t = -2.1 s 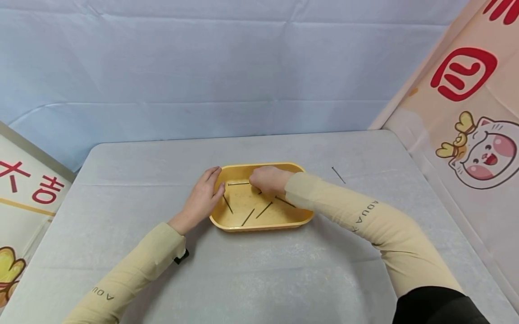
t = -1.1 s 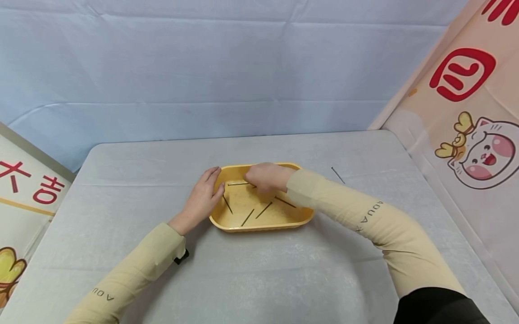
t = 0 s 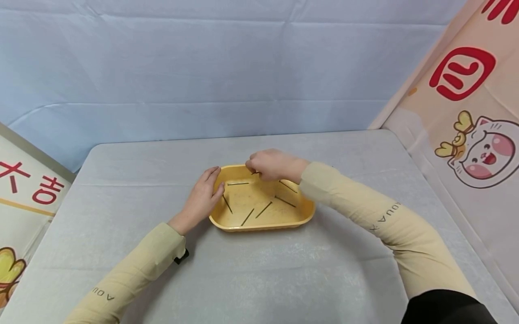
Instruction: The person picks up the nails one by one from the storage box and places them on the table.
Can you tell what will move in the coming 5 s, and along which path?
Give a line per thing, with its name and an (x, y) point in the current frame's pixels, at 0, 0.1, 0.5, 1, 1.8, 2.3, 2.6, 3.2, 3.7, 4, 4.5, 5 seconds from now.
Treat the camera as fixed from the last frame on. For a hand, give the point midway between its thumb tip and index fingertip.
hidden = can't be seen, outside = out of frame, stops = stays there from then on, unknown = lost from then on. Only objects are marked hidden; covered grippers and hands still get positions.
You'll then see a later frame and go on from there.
thin dark metal nail: (256, 172) (256, 172) (259, 166) (264, 159) (273, 154) (281, 151) (287, 148) (304, 144) (314, 143) (318, 142) (329, 147) (338, 152)
right hand: (265, 173) (266, 171) (268, 165) (273, 159) (281, 154) (289, 152) (295, 150) (309, 145) (318, 143) (322, 143) (332, 145) (341, 149)

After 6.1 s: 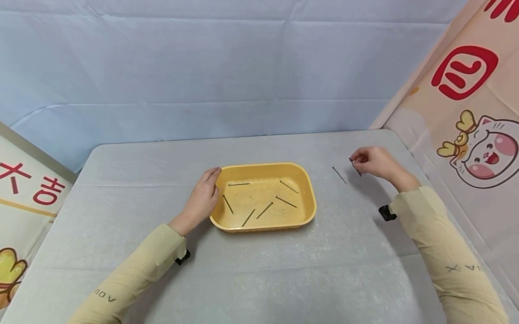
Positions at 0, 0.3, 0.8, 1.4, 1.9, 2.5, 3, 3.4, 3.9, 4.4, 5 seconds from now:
thin dark metal nail: (355, 167) (357, 170) (359, 177) (363, 185) (363, 188) stops
right hand: (358, 163) (360, 166) (364, 173) (366, 181) (367, 186) (367, 185) (367, 179) (364, 175) (358, 172) (354, 171) (348, 170)

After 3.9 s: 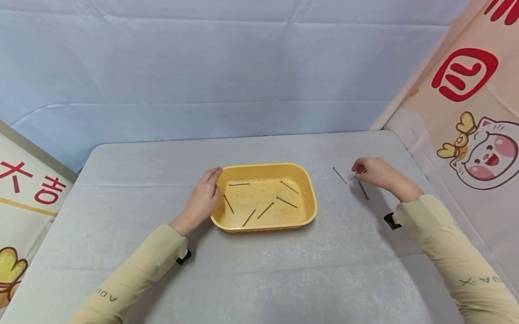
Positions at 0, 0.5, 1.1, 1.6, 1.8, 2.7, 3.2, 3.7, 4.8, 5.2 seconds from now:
right hand: (359, 173) (355, 171) (348, 171) (343, 169) unknown

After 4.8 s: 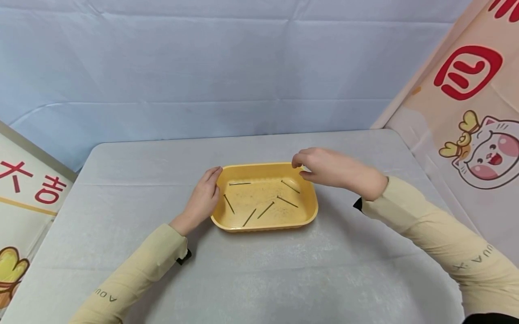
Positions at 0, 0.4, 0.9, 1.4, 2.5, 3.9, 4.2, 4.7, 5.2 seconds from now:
right hand: (304, 171) (299, 173) (293, 172) (287, 173) (271, 179) (262, 196) (259, 199) (255, 205) (256, 212)

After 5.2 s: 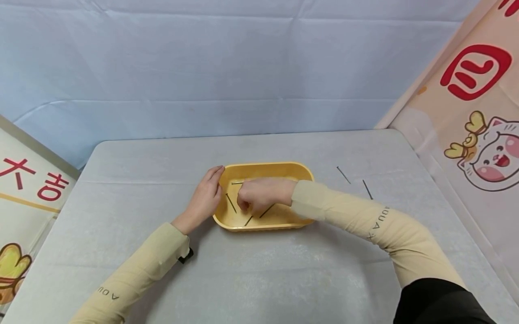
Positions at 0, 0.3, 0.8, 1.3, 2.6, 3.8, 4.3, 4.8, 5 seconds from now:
thin dark metal nail: (250, 220) (250, 220) (249, 220) (247, 219) (241, 209) (245, 198) (248, 193) (250, 187) (252, 183)
right hand: (258, 210) (258, 213) (256, 216) (258, 216) (255, 207) (253, 199) (256, 193) (260, 188) (262, 184)

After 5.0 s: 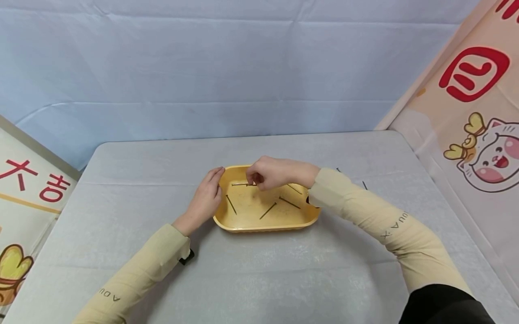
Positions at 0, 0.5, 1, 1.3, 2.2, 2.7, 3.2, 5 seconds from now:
thin dark metal nail: (252, 184) (257, 179) (263, 176) (267, 173) (281, 169) (291, 167) (299, 165) (326, 162)
right hand: (262, 185) (266, 180) (271, 178) (275, 175) (289, 170) (298, 168) (306, 166) (334, 163)

